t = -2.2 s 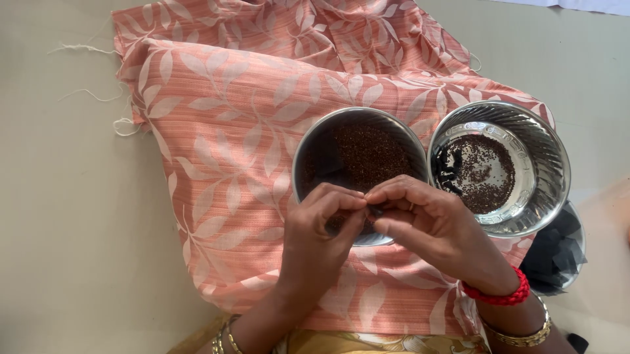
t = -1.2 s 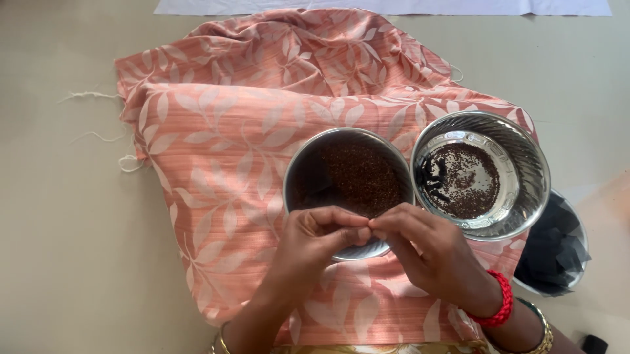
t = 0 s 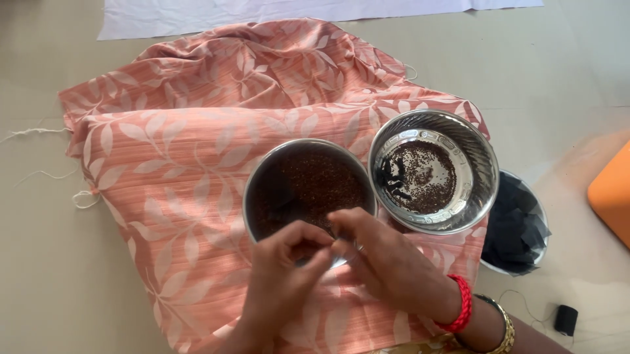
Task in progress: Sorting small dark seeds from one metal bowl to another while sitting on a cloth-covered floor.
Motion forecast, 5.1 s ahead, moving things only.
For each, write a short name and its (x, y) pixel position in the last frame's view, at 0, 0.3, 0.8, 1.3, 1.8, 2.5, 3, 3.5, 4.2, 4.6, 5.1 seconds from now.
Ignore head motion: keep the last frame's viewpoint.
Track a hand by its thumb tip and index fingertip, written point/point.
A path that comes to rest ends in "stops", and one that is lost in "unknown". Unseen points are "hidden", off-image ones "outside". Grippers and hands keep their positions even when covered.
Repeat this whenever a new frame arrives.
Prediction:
small black mesh fabric piece: (334, 246) (329, 251) (335, 240) (341, 246) (335, 249) (330, 253) (370, 172) hidden hidden hidden hidden
small black mesh fabric piece: (277, 190) (277, 190) (277, 190) (277, 190) (277, 190) (277, 190) (277, 190) (284, 199) (293, 211) (302, 220) (315, 226)
left hand: (332, 250)/(331, 243) (325, 251)/(326, 246) (324, 242)/(314, 231) (341, 253)/(335, 252) (330, 257)/(323, 244) (327, 258)/(322, 248) (262, 218)/(260, 206) (270, 215)/(262, 193) (285, 216)/(295, 209) (288, 218)/(290, 201) (299, 223)/(311, 216)
right hand: (339, 248)/(336, 217) (336, 284)/(328, 241) (334, 256)/(328, 211) (345, 244)/(343, 218) (344, 260)/(337, 240) (341, 265)/(336, 254) (375, 183)/(375, 166) (289, 197)/(278, 182) (342, 205)/(331, 186) (330, 209)/(325, 201) (313, 228)/(302, 218)

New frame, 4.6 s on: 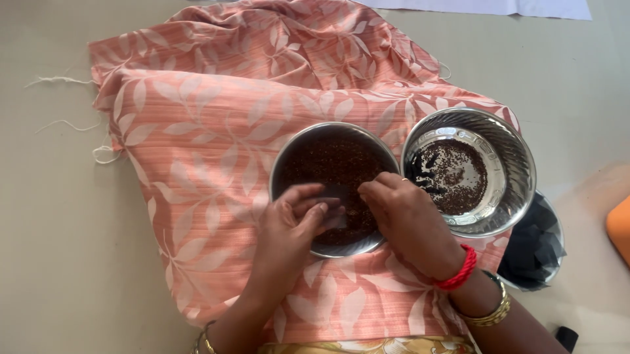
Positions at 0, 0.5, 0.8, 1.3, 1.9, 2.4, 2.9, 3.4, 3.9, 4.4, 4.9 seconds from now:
small black mesh fabric piece: (331, 208) (345, 216) (346, 218) (345, 217) (346, 218) (352, 223) (346, 213) (347, 218) (347, 210) stops
left hand: (323, 204)/(325, 188) (334, 211)/(345, 205) (335, 211)/(347, 208) (333, 211)/(344, 207) (331, 210)/(342, 207) (341, 223)/(352, 221) (330, 211)/(334, 199) stops
right hand: (366, 200)/(362, 191) (353, 217)/(342, 206) (355, 219)/(349, 208) (369, 205)/(365, 197) (356, 218)/(352, 210) (363, 217)/(355, 212) (364, 207)/(355, 196) (371, 231)/(355, 212) (364, 212)/(360, 199) (377, 206)/(377, 199) (383, 199)/(376, 184)

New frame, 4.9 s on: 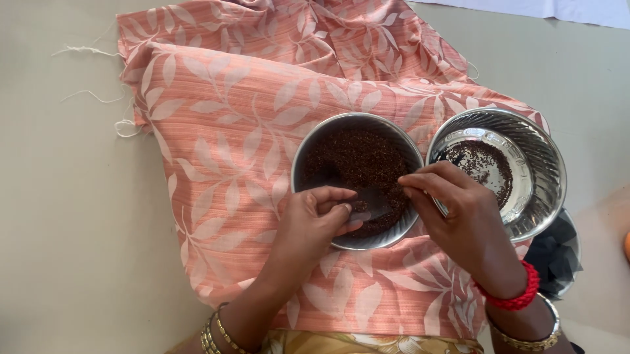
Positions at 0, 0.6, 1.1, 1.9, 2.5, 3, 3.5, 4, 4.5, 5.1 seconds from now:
small black mesh fabric piece: (367, 205) (368, 212) (372, 213) (380, 209) (381, 212) (389, 215) (382, 217) (389, 215) (374, 223) (386, 222)
left hand: (348, 204)/(356, 196) (357, 212)/(366, 208) (379, 241)/(374, 193) (375, 213)/(377, 199) (378, 220)/(376, 189) (379, 219)/(381, 208) (372, 213)/(375, 207) (383, 225)/(387, 207) (369, 221)/(370, 217) (384, 239)/(381, 229)
right hand: (409, 193)/(404, 178) (387, 221)/(384, 212) (390, 219)/(391, 212) (383, 218)/(379, 183) (390, 218)/(380, 206) (394, 216)/(388, 209) (382, 234)/(375, 209) (400, 215)/(391, 210) (389, 231)/(380, 222) (392, 226)/(383, 213)

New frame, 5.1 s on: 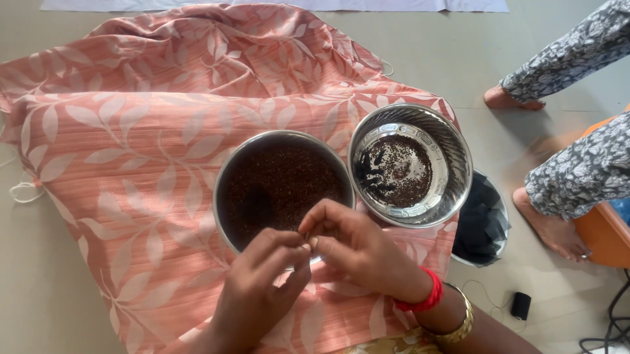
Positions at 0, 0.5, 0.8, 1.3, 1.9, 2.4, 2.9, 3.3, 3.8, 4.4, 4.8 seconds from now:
small black mesh fabric piece: (308, 243) (316, 241) (310, 239) (315, 251) (318, 241) (300, 243) (321, 231) (388, 175) hidden hidden hidden
small black mesh fabric piece: (255, 205) (255, 205) (255, 205) (255, 205) (255, 205) (255, 205) (255, 205) (255, 205) (256, 210) (272, 215) (271, 218)
left hand: (308, 261)/(302, 252) (309, 255)/(309, 250) (300, 242)/(298, 237) (319, 271)/(316, 260) (314, 251)/(309, 240) (303, 241)/(298, 233) (313, 242)/(311, 221) (231, 213)/(230, 198) (222, 214)/(221, 196) (254, 205)/(247, 179) (252, 213)/(248, 173)
right hand: (315, 246)/(305, 234) (318, 232)/(312, 219) (319, 232)/(316, 200) (321, 240)/(314, 225) (323, 244)/(320, 222) (315, 280)/(300, 231) (331, 232)/(325, 214) (386, 181)/(389, 167) (252, 234)/(249, 207) (283, 222)/(273, 206) (305, 214)/(296, 198)

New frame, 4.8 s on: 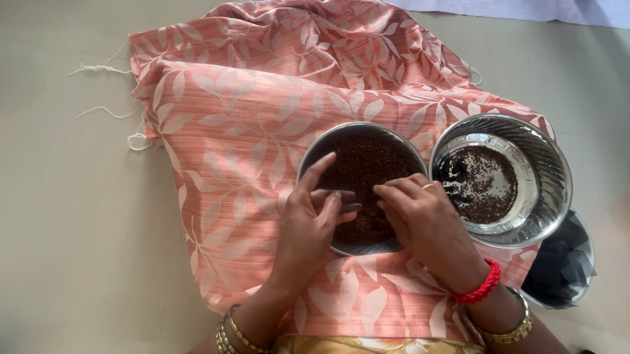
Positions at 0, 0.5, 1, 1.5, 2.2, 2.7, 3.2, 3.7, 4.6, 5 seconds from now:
small black mesh fabric piece: (344, 204) (351, 205) (364, 212) (364, 208) (364, 207) (373, 213) (369, 215) (368, 217) (361, 208) (362, 209)
left hand: (336, 194)/(336, 156) (349, 204)/(357, 188) (359, 211)/(372, 194) (355, 208)/(363, 188) (354, 209)/(365, 190) (364, 213)/(373, 199) (352, 212)/(363, 206) (354, 214)/(361, 206) (345, 203)/(347, 201) (347, 203)/(349, 200)
right hand: (386, 202)/(378, 186) (386, 204)/(382, 193) (371, 210)/(363, 197) (385, 214)/(381, 200) (378, 209)/(369, 196) (386, 211)/(378, 200) (385, 212)/(375, 203) (380, 214)/(373, 204) (382, 208)/(382, 197) (389, 205)/(388, 198)

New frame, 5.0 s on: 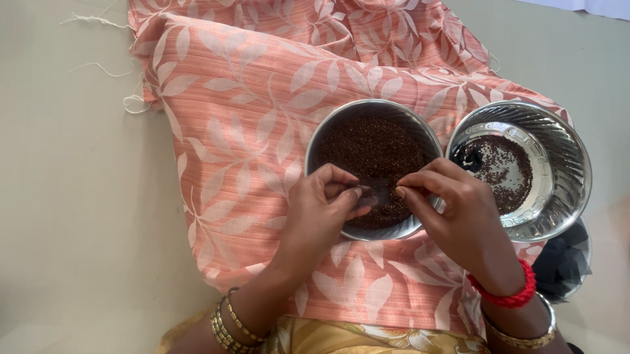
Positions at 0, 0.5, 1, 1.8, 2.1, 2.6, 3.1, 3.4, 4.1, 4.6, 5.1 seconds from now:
small black mesh fabric piece: (371, 195) (376, 196) (377, 203) (389, 193) (391, 201) (395, 198) (395, 205) (397, 204) (401, 201) (388, 202) (396, 211)
left hand: (357, 188)/(360, 184) (361, 189)/(368, 186) (370, 194)/(375, 191) (386, 203)/(381, 196) (387, 205)/(388, 197) (387, 205)/(379, 166) (388, 205)/(391, 198) (386, 202)/(391, 197) (394, 214)/(393, 200) (381, 204)/(380, 195) (390, 218)/(390, 213)
right hand: (403, 192)/(403, 185) (415, 184)/(416, 171) (394, 211)/(387, 200) (395, 208)/(394, 197) (398, 206)/(398, 190) (402, 204)/(400, 185) (399, 208)/(396, 195) (400, 211)/(396, 199) (405, 203)/(396, 198) (398, 213)/(392, 203) (402, 210)/(398, 210)

